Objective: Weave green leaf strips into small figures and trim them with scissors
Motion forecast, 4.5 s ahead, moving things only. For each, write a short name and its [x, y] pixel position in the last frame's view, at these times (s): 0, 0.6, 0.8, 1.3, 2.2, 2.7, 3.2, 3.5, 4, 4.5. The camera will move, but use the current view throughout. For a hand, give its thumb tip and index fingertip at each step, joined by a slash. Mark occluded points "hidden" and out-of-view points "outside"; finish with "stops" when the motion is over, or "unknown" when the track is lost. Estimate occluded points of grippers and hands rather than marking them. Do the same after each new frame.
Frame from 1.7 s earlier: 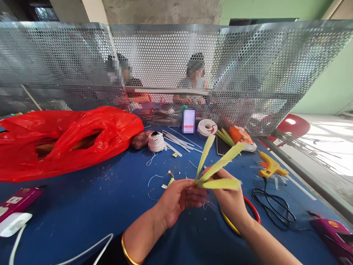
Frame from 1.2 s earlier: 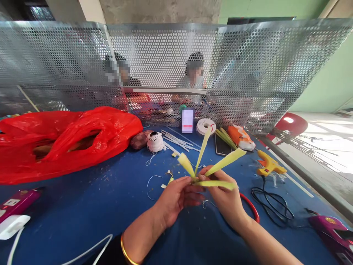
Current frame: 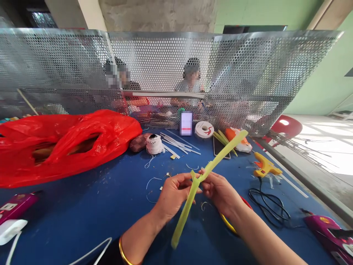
woven green leaf strips: [196, 181] [192, 180] [192, 179] [184, 177] [193, 180] [187, 178] [181, 173] [184, 174] [191, 182] [191, 182]
left hand: [205, 191]/[202, 177] [202, 185]/[199, 180] [199, 182]/[197, 178] [192, 179]/[189, 171] [195, 182]/[197, 176] [189, 173]/[191, 171] [181, 168]/[183, 166] [186, 174]/[186, 167] [199, 185]/[200, 178] [199, 187]/[197, 171]
right hand: [199, 171]/[198, 173] [199, 181]/[197, 175] [201, 179]/[199, 179] [199, 189]/[191, 189] [200, 184]/[192, 184] [193, 202]/[184, 195] [179, 216]/[171, 209] [194, 205]/[184, 199] [192, 178]/[188, 178] [194, 180]/[195, 178]

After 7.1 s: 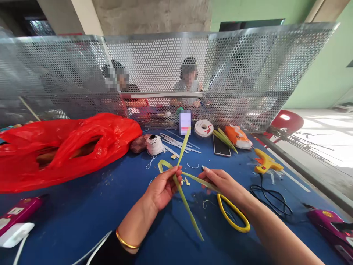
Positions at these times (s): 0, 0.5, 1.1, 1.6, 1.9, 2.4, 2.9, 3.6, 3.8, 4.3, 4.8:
woven green leaf strips: [176, 172] [181, 175] [204, 204] [194, 193] [186, 188] [184, 186] [178, 180] [183, 183] [183, 182] [181, 181] [180, 181]
left hand: [177, 169]/[181, 168] [183, 171]/[187, 173] [215, 205]/[214, 213] [205, 189]/[201, 202] [194, 182]/[197, 187] [192, 178]/[195, 183] [182, 172]/[187, 173] [188, 176]/[192, 177] [189, 176]/[192, 177] [187, 174]/[190, 176] [184, 173]/[188, 173]
right hand: [201, 167]/[199, 183] [211, 165]/[212, 171] [191, 183]/[202, 198] [195, 186]/[196, 191] [188, 208]/[181, 208] [182, 223]/[177, 219] [185, 215]/[177, 210] [190, 201]/[186, 201] [192, 201]/[186, 200] [191, 200]/[189, 203] [189, 200]/[187, 199]

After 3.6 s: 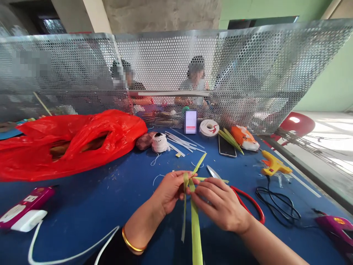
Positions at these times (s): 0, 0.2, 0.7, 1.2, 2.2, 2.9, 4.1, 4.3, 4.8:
left hand: [194, 174]/[197, 175] [194, 174]/[197, 175] [192, 172]/[196, 174] [190, 171]/[194, 171] [189, 169]/[192, 170] [192, 168]/[193, 170] [194, 169]/[193, 172] [192, 166]/[191, 174] [192, 168]/[197, 174]
right hand: [196, 198]/[191, 198] [198, 198]/[192, 197] [196, 197]/[195, 200] [194, 197]/[192, 196] [189, 199]/[187, 199] [192, 187]/[196, 197] [192, 187]/[193, 197] [192, 188]/[193, 191] [194, 186]/[200, 181]

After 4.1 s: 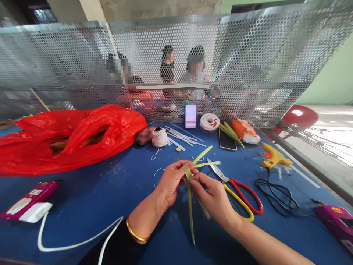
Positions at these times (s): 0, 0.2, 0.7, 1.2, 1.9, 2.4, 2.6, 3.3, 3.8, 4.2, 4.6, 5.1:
woven green leaf strips: [188, 172] [186, 170] [187, 171] [184, 168] [195, 173] [196, 173] [196, 172] [188, 166] [199, 178] [202, 184] [202, 188] [196, 177]
left hand: [194, 162]/[192, 166] [191, 159]/[191, 167] [191, 161]/[196, 167] [188, 160]/[192, 163] [198, 164]/[201, 172] [196, 163]/[200, 172] [195, 163]/[201, 169] [188, 160]/[195, 164] [205, 173]/[206, 186] [210, 178]/[208, 194] [212, 185]/[213, 195] [202, 173]/[203, 184]
right hand: [192, 179]/[192, 189] [191, 180]/[192, 183] [194, 179]/[200, 174] [196, 183]/[194, 182] [208, 171]/[205, 171] [205, 161]/[204, 165] [204, 161]/[204, 165] [204, 172]/[202, 169] [206, 175]/[201, 175] [206, 173]/[200, 176] [199, 171]/[196, 176] [205, 177]/[199, 172]

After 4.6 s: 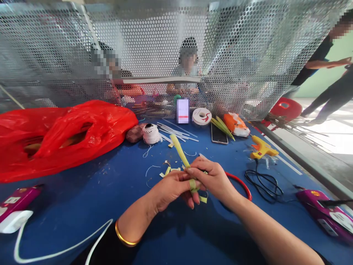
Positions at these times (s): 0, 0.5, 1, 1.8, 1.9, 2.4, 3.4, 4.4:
woven green leaf strips: [192, 183] [187, 173] [185, 173] [189, 175] [190, 175] [189, 174] [191, 171] [192, 171]
left hand: [202, 181]/[203, 189] [192, 169]/[194, 180] [191, 166]/[192, 173] [193, 170]/[197, 175] [194, 170]/[197, 175] [191, 172]/[198, 174] [187, 168]/[195, 172] [188, 171]/[196, 175]
right hand: [190, 167]/[187, 172] [195, 173]/[190, 168] [195, 169]/[194, 172] [196, 158]/[194, 169] [197, 159]/[195, 171] [195, 164]/[193, 165] [214, 168]/[217, 168] [206, 169]/[210, 170]

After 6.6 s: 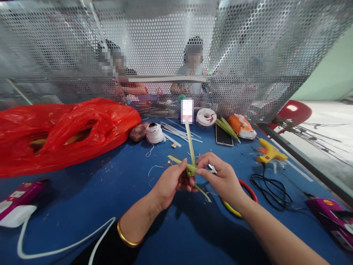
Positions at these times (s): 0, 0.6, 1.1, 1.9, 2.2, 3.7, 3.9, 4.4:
woven green leaf strips: [191, 170] [190, 169] [190, 172] [194, 174] [197, 175] [198, 173] [198, 173] [203, 182]
left hand: [189, 157]/[195, 176] [190, 158]/[195, 172] [190, 157]/[201, 172] [191, 163]/[200, 165] [195, 162]/[203, 168] [206, 182]/[198, 168] [206, 181]/[200, 168] [210, 191]/[209, 184]
right hand: [197, 168]/[201, 173] [195, 170]/[198, 168] [196, 170]/[201, 174] [200, 160]/[200, 171] [202, 160]/[205, 173] [199, 159]/[206, 172] [200, 159]/[208, 173] [194, 169]/[203, 180]

